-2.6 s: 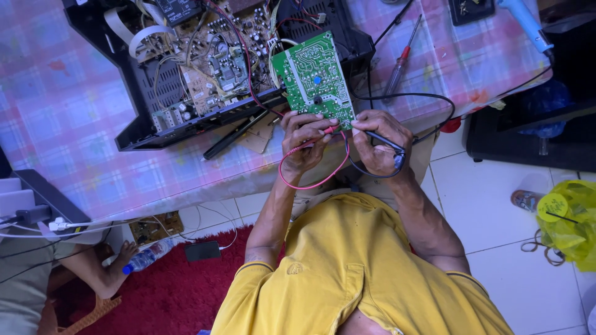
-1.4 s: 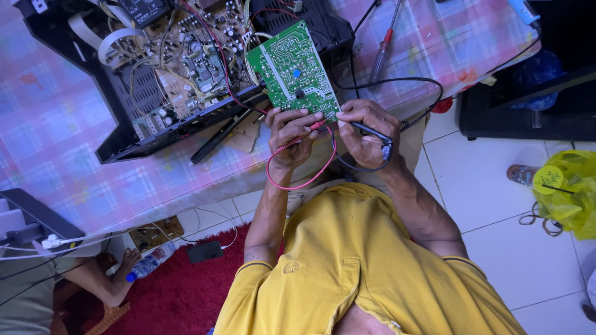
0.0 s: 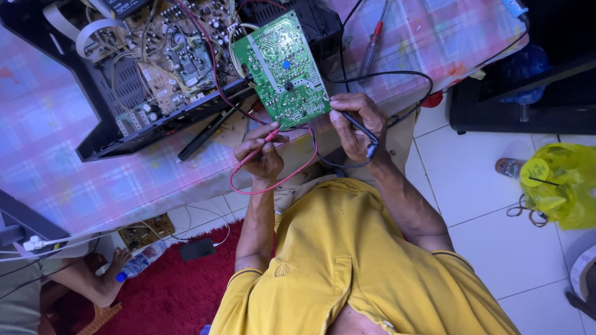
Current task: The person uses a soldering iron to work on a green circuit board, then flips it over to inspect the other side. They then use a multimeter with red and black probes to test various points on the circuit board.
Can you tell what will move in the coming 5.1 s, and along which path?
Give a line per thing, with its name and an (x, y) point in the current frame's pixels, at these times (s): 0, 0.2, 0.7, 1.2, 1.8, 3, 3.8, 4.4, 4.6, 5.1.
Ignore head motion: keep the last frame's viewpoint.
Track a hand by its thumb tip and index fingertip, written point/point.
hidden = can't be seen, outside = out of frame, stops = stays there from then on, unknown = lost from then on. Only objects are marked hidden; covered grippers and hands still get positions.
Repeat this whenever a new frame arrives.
red multimeter probe: (263, 144) (267, 143) (279, 149) (283, 169) (302, 192) (269, 213) (281, 161) (285, 146) (279, 157) (281, 157)
black multimeter probe: (356, 124) (356, 125) (360, 130) (365, 156) (338, 165) (369, 149) (345, 133) (342, 114) (351, 124) (355, 121)
left hand: (270, 147)/(262, 141) (278, 142)/(268, 136) (295, 146)/(290, 139) (290, 178)/(286, 179) (309, 192)/(291, 192) (280, 194)/(267, 188) (299, 146)/(302, 134) (299, 128)/(298, 123) (292, 138)/(288, 132) (298, 141)/(290, 136)
right hand: (333, 111)/(331, 105) (333, 113)/(328, 107) (339, 114)/(335, 107) (369, 163)/(363, 158) (339, 169)/(340, 156) (384, 187)/(385, 176) (344, 116)/(342, 110) (331, 111)/(336, 87) (339, 124)/(333, 95) (332, 118)/(324, 109)

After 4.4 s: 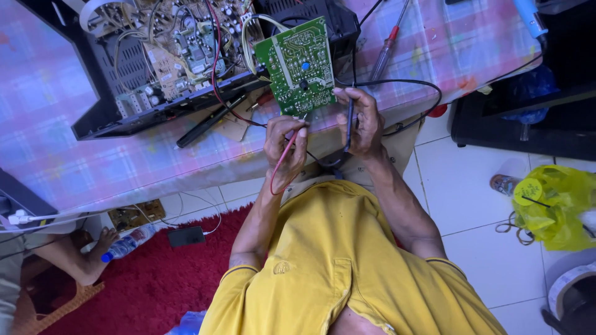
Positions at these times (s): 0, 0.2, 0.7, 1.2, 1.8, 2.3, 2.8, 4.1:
green circuit board: (297, 69) (292, 74) (293, 80) (295, 88) (295, 86) (293, 78) stops
red multimeter probe: (288, 146) (280, 156) (283, 157) (284, 158) (286, 157) (288, 152) (293, 150) (295, 154)
black multimeter probe: (349, 119) (357, 131) (362, 129) (350, 134) (349, 131) (355, 116) (359, 119) (365, 121)
left hand: (303, 129)/(303, 124) (295, 139)/(292, 132) (302, 143)/(294, 137) (303, 145)/(295, 138) (303, 143)/(296, 139) (304, 139)/(299, 134) (310, 137)/(304, 133) (313, 141)/(306, 136)
right hand: (338, 116)/(346, 91) (346, 130)/(343, 100) (340, 124)/(332, 113) (327, 130)/(324, 125) (327, 128)/(324, 124) (335, 114)/(331, 110) (341, 116)/(339, 110) (345, 117)/(343, 110)

